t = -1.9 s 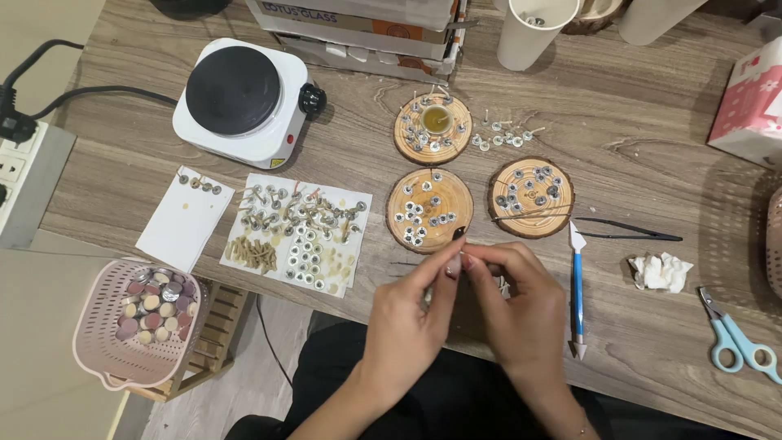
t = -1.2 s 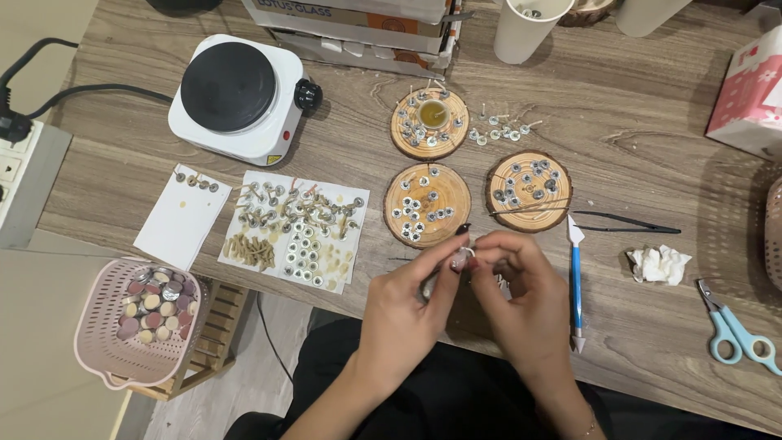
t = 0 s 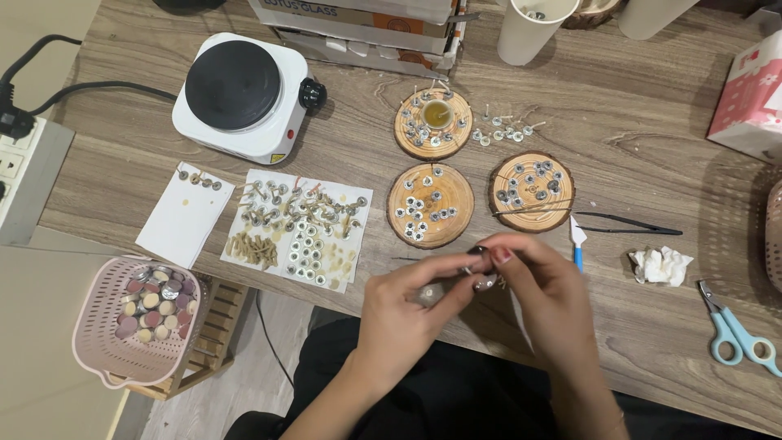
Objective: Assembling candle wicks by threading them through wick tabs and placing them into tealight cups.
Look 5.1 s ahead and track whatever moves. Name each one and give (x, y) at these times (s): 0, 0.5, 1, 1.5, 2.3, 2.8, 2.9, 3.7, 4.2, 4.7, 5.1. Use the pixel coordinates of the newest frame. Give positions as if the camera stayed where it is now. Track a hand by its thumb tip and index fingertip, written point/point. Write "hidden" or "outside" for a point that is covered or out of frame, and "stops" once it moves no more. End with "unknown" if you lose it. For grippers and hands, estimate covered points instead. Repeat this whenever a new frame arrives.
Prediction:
metal wick tab with short wick: (468, 270) (510, 180) (545, 107) (527, 117) stops
left hand: (474, 285)/(475, 257) (479, 303)/(497, 295) (393, 263)/(369, 206) (270, 266)/(278, 254) (306, 254)/(279, 205) (318, 246)/(296, 214) (317, 244)/(297, 216) (319, 245)/(304, 205) (314, 253)/(288, 205) (320, 259)/(298, 217) (317, 258)/(294, 214)
right hand: (500, 255)/(485, 245) (507, 288)/(490, 289) (562, 97)/(566, 87) (599, 81)/(604, 50) (372, 284)/(370, 267) (346, 279)/(338, 250) (348, 275)/(340, 246) (344, 272)/(340, 246) (339, 273)/(334, 248) stops

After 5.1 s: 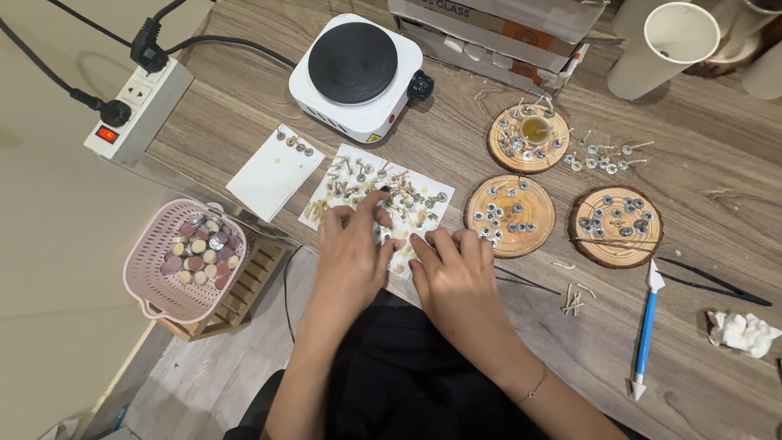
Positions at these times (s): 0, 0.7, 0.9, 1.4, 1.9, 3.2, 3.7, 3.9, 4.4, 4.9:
round metal wick tab: hidden hidden hidden hidden hidden (481, 216) (518, 234) (525, 241) (519, 244) (496, 220)
left hand: (394, 242)/(385, 195) (395, 242)/(378, 192) (404, 238)/(385, 188) (400, 243)/(392, 194) (411, 245)/(409, 210) (481, 213)/(474, 177) (502, 239)/(521, 227) (509, 246)/(526, 233) (507, 248)/(523, 239) (482, 226)/(502, 219)
right hand: (413, 264)/(415, 234) (412, 264)/(417, 235) (413, 265)/(414, 239) (416, 267)/(416, 244) (474, 270)/(473, 264) (569, 278)/(574, 265) (583, 268)/(592, 263) (579, 274)/(587, 269) (682, 268)/(695, 243) (704, 284)/(716, 258)

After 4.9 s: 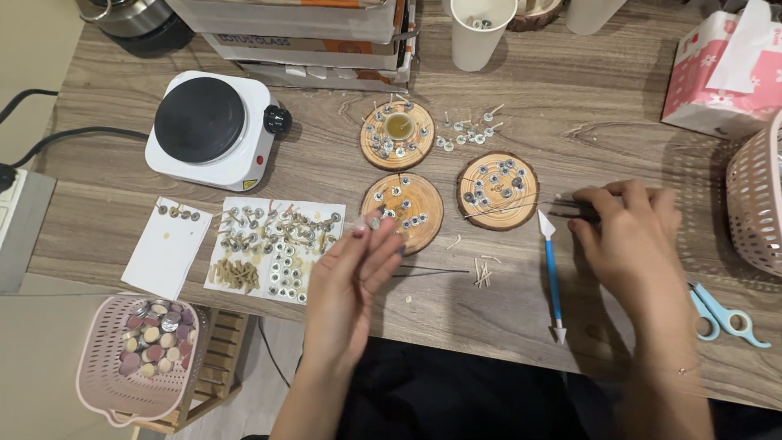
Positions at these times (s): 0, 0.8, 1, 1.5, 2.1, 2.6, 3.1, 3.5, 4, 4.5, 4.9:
round metal wick tab: (374, 224) (335, 229) (377, 233) (393, 242) (397, 257) (384, 259) (345, 240) (334, 234) (334, 240) (363, 242) (385, 245)
black pointed tweezers: (428, 271) (430, 259) (437, 262) (414, 277) (419, 286) (405, 296) (422, 290) stops
short white wick piece: (455, 242) (455, 242) (455, 242) (455, 242) (455, 242) (455, 242) (455, 242) (455, 242) (445, 257) (415, 256) (393, 253)
left hand: (360, 235)/(381, 220) (318, 235)/(338, 220) (346, 241)/(373, 225) (363, 248)/(392, 230) (390, 264)/(404, 246) (375, 263)/(383, 239) (344, 249)/(358, 213) (318, 239)/(341, 208) (317, 246)/(342, 219) (352, 250)/(370, 221) (362, 251)/(393, 225)
right hand: (576, 221)/(579, 195) (437, 277)/(441, 262) (449, 279)/(442, 263) (423, 287)/(417, 304) (430, 289)/(421, 306) (420, 295)/(410, 314) (434, 297)/(414, 309) (423, 299)/(425, 279) (448, 257)/(447, 247) (426, 261)/(427, 257) (402, 261)/(411, 234)

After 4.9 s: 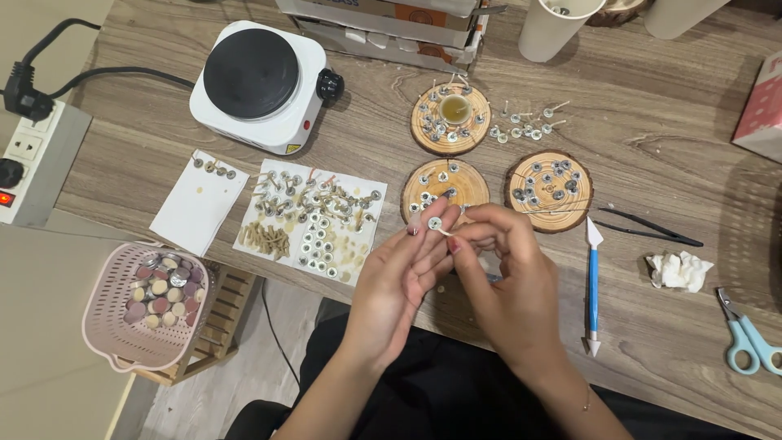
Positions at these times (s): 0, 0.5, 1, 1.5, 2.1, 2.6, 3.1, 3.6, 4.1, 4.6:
round metal wick tab: (435, 224) (440, 231) (442, 233) hidden hidden hidden (477, 237) (477, 240) (485, 243) (589, 122)
short white wick piece: (446, 233) (448, 230) (448, 230) (461, 229) (477, 228) (467, 235) (479, 241) (485, 243) (490, 241) (583, 118)
left hand: (414, 227)/(443, 205) (435, 238)/(451, 205) (443, 246)/(446, 207) (458, 253)/(463, 222) (469, 271)/(477, 205) (460, 265)/(468, 208) (466, 241)/(474, 209) (464, 247)/(454, 215) (462, 247)/(449, 215) (375, 228)/(338, 167)
right hand: (455, 243)/(468, 215) (456, 236)/(473, 214) (457, 238)/(469, 208) (462, 247)/(479, 214) (471, 243)/(480, 212) (466, 252)/(472, 223) (472, 255)/(477, 229) (478, 252)/(488, 234) (487, 249)/(493, 230) (594, 129)/(598, 120)

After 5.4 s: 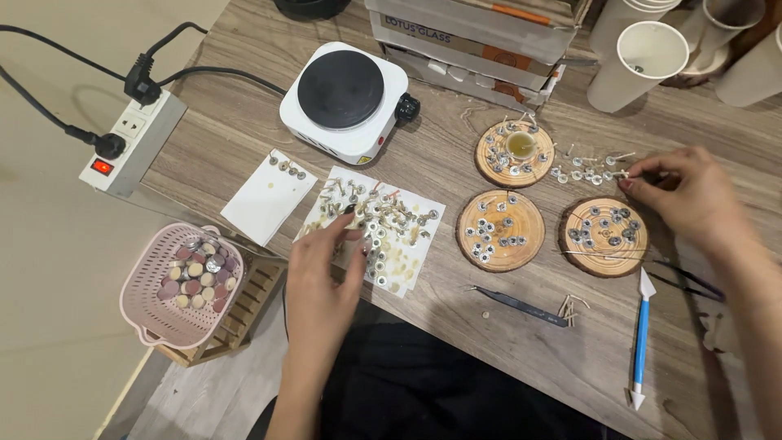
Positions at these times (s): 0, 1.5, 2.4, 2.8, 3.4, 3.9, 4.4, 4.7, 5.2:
round metal wick tab: hidden hidden hidden hidden (446, 239) (483, 235) (482, 242) (484, 239) (494, 250)
black pointed tweezers: (523, 307) (523, 307) (523, 307) (523, 307) (507, 293) (527, 284) (522, 283) (516, 285) (545, 308)
short white wick piece: (580, 301) (580, 301) (580, 301) (580, 301) (580, 301) (580, 301) (580, 301) (580, 301) (568, 291)
left hand: (356, 246)/(344, 213) (381, 231)/(377, 201) (388, 244)/(378, 204) (394, 244)/(379, 197) (436, 244)/(440, 228) (465, 240)/(479, 224) (476, 251)/(483, 234) (474, 248)/(484, 234) (487, 254)/(496, 238)
right hand: (628, 187)/(636, 174) (406, 296)/(402, 256) (405, 293)/(400, 258) (409, 293)/(405, 256) (514, 307)/(520, 279) (525, 303)/(532, 283) (523, 308)/(524, 277) (492, 300)/(504, 278) (579, 304)/(585, 293)

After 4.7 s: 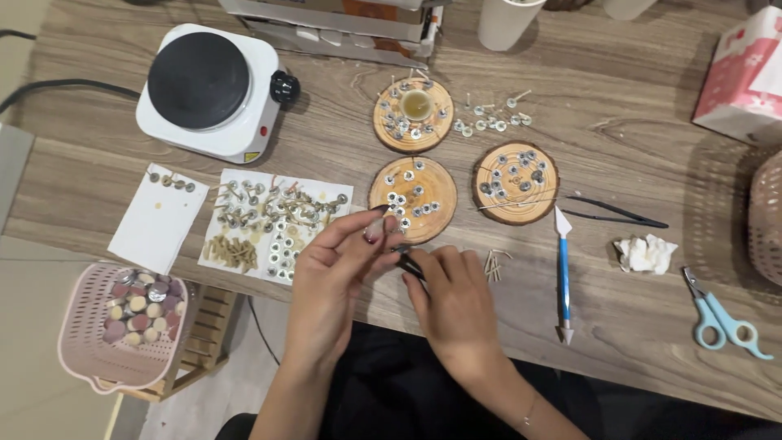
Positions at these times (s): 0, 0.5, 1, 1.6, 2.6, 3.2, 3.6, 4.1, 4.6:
round metal wick tab: (384, 221) (395, 230) (408, 227) (407, 230) (415, 240) (427, 243) (432, 245) (434, 239) (430, 232)
black pointed tweezers: (412, 266) (432, 289) stops
short white wick piece: (505, 254) (483, 251) (456, 246) (429, 238) (422, 246) (434, 246) (434, 243) (435, 239) (436, 235)
left hand: (372, 234)/(384, 215) (386, 238)/(398, 216) (391, 237)/(415, 226) (390, 238)/(413, 228) (399, 246)/(422, 229) (410, 249)/(428, 233) (425, 252)/(438, 238) (426, 245)/(440, 236) (412, 235)/(432, 223)
right hand: (412, 278)/(418, 254) (499, 261)/(503, 249) (467, 263)/(477, 241) (433, 253)/(449, 229) (425, 247)/(429, 235) (432, 253)/(442, 237) (441, 253)/(444, 238) (443, 251)/(441, 235) (437, 238)/(447, 224)

